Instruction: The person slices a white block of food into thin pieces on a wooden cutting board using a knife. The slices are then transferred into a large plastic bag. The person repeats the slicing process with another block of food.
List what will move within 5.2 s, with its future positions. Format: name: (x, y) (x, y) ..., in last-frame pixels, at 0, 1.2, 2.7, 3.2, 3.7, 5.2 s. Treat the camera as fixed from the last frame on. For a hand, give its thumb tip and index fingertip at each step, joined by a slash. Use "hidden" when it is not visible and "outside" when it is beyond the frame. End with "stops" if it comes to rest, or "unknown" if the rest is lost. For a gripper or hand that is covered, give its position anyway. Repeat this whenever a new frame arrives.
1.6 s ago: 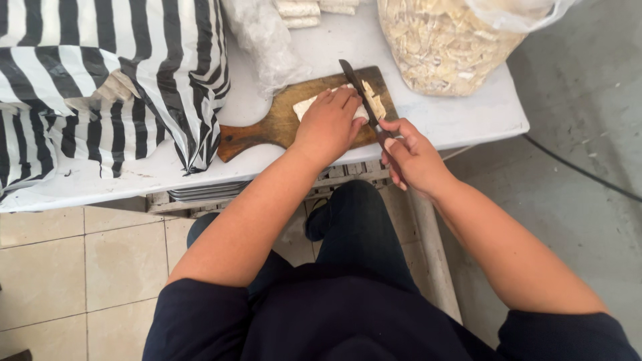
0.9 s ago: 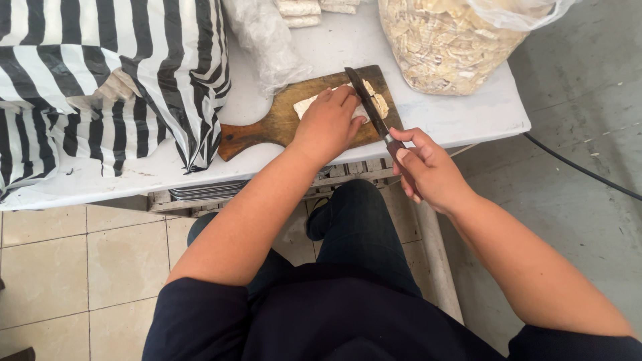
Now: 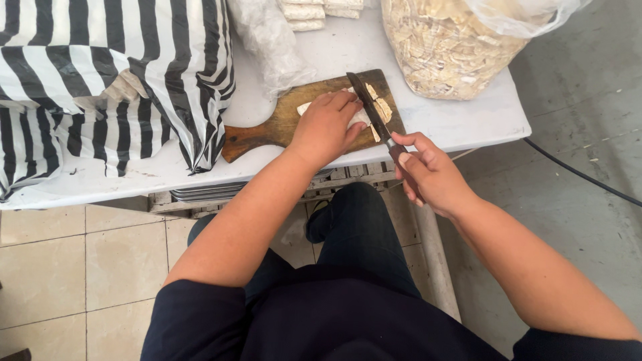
dark-bladed knife with brown handle: (384, 134) (379, 121) (368, 124) (380, 134) (371, 117) (379, 138)
right hand: (402, 157)/(392, 139) (395, 141)/(386, 124) (386, 144)/(376, 129) (401, 157)/(390, 140) (391, 141)/(381, 125) (400, 163)/(387, 144)

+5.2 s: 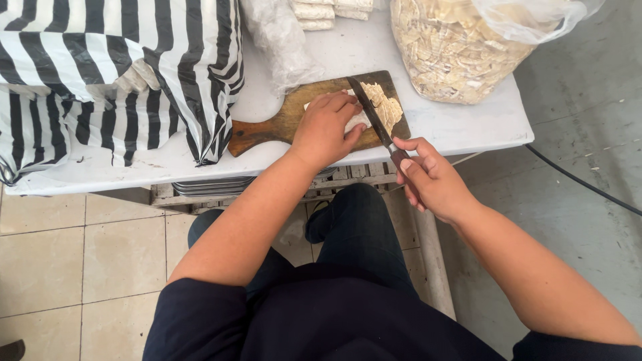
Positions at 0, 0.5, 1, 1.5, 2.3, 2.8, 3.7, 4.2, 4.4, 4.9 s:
dark-bladed knife with brown handle: (385, 138) (375, 133) (383, 131) (370, 123) (382, 134) (376, 137) (368, 122) (380, 124) (380, 128) (366, 125)
right hand: (405, 163)/(393, 144) (390, 153)/(382, 136) (400, 155)/(391, 137) (386, 145)/(377, 129) (402, 156)/(391, 139) (392, 157)/(383, 140) (385, 145)/(375, 129) (394, 147)/(385, 131) (399, 151)/(388, 134) (383, 145)/(374, 130)

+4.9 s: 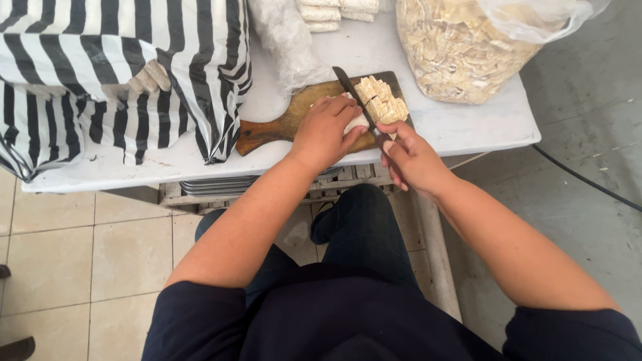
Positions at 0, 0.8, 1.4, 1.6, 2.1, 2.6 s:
dark-bladed knife with brown handle: (370, 123) (384, 133) (384, 133) (383, 133) (391, 154) (389, 133)
right hand: (387, 143)/(378, 128) (403, 156)/(393, 138) (404, 157)/(394, 138) (402, 155)/(391, 138) (413, 180)/(401, 162) (411, 154)/(402, 137)

